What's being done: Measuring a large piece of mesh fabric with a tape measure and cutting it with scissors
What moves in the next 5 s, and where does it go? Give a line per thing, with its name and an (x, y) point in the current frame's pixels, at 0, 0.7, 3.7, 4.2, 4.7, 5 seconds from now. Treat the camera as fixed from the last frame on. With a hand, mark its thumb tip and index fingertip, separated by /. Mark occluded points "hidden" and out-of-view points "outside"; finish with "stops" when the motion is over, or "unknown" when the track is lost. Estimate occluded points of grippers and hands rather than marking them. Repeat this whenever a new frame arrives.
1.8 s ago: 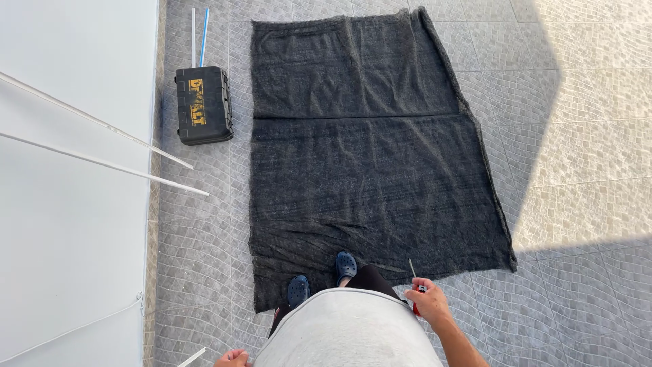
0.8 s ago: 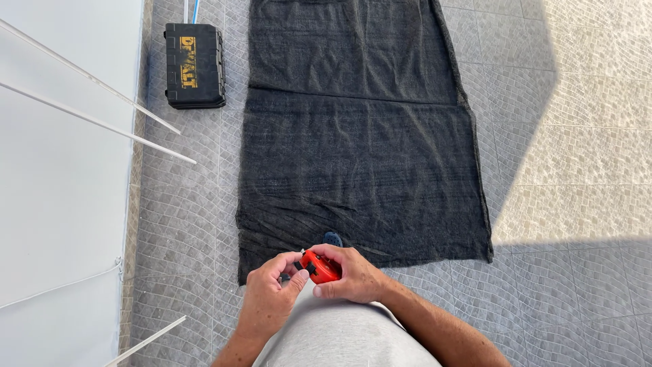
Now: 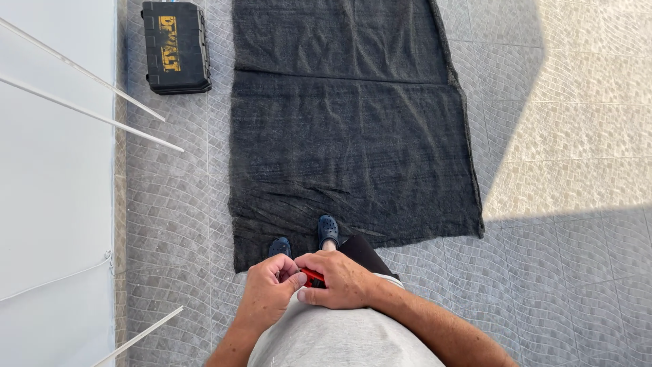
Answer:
red tape measure with yellow blade: (312, 278) (498, 294) (406, 245) (371, 237) (421, 221) (421, 224)
black-handled scissors: hidden (209, 363) (382, 261) (346, 253) (335, 254) (343, 252)
left hand: (305, 275)/(298, 283) (214, 301)/(217, 306) (357, 240)/(363, 241) (325, 238)/(330, 239) (315, 241)/(317, 246) (324, 238)/(324, 243)
right hand: (302, 296)/(296, 278) (490, 298)/(481, 298) unknown

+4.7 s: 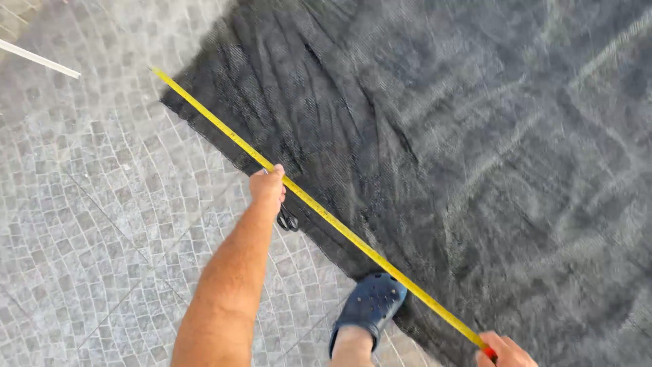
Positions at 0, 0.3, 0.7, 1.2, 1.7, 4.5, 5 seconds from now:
red tape measure with yellow blade: (489, 352) (477, 351) (479, 341) (479, 330) (485, 329) outside outside
black-handled scissors: (286, 216) (301, 227) (288, 238) (296, 238) (293, 234) hidden hidden
left hand: (280, 165)/(276, 174) (299, 176)/(292, 183) (315, 195)/(295, 187) (345, 210)/(319, 188) (340, 209)/(316, 185) unknown
right hand: (485, 352)/(479, 346) (468, 348)/(468, 338) (471, 341)/(471, 338) (473, 330)/(471, 328) (480, 330)/(479, 326) outside outside

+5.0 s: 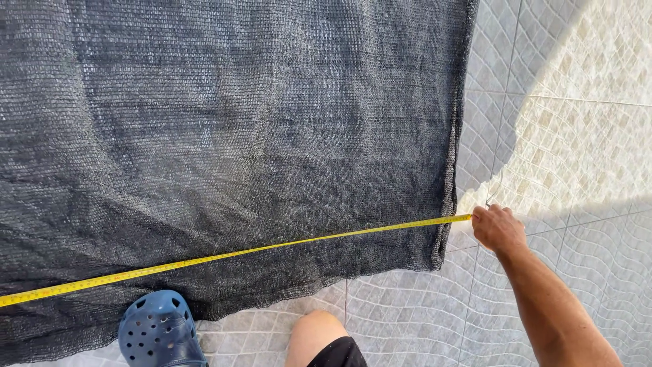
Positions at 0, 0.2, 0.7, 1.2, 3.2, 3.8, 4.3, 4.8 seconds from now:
red tape measure with yellow blade: (477, 217) (469, 223) (386, 251) (296, 280) (232, 221) (278, 198) outside (379, 343)
black-handled scissors: hidden hidden outside outside (145, 154) (235, 148) (310, 192) (323, 231)
right hand: (472, 217)/(475, 223) (463, 222)/(466, 227) (381, 252)/(389, 254) (296, 304)/(288, 278) unknown

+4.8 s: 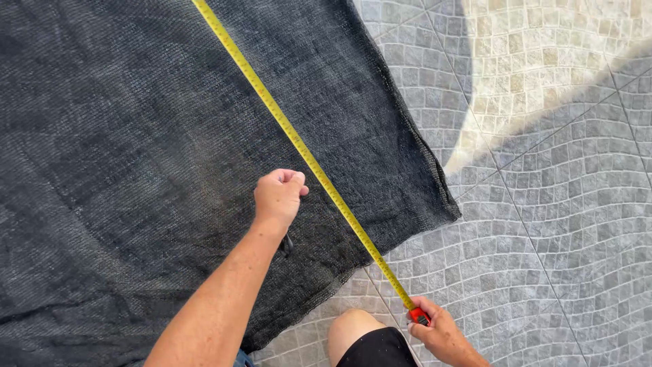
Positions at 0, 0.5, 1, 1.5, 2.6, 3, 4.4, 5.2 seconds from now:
red tape measure with yellow blade: (419, 317) (370, 226) (355, 198) (369, 230) (398, 269) (386, 252) (393, 267) (395, 262)
black-handled scissors: (286, 243) (301, 239) (314, 235) (325, 232) stops
left hand: (300, 176)/(304, 181) (341, 204)/(342, 210) (340, 182)/(339, 187) (339, 187)/(338, 192) (333, 177)/(330, 180) (336, 179)/(331, 181) stops
right hand: (412, 329)/(404, 307) (359, 237)/(357, 221) (349, 209)/(345, 200) (358, 239)/(359, 224) (389, 276)/(385, 264) (376, 260)/(374, 250) (392, 265)/(383, 259) (390, 265)/(387, 256)

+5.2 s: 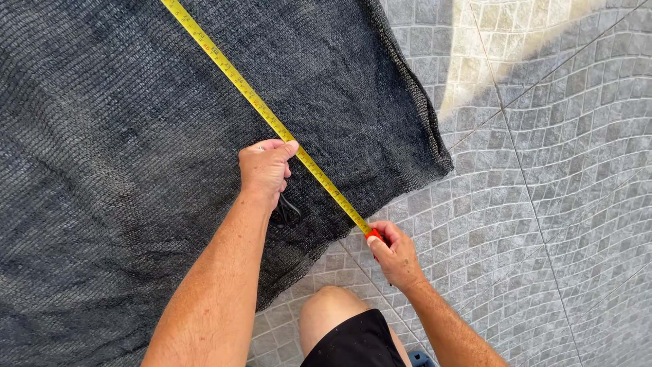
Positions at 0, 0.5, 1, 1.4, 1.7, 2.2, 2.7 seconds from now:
red tape measure with yellow blade: (376, 241) (398, 236) (423, 220) (433, 209) (440, 205) (438, 196) (447, 194)
right hand: (370, 241)/(367, 229) (394, 234)/(393, 221) (422, 213)/(417, 205) (433, 199)/(429, 192) (438, 194)/(435, 188) (438, 188)/(437, 185) (427, 205)/(451, 180)

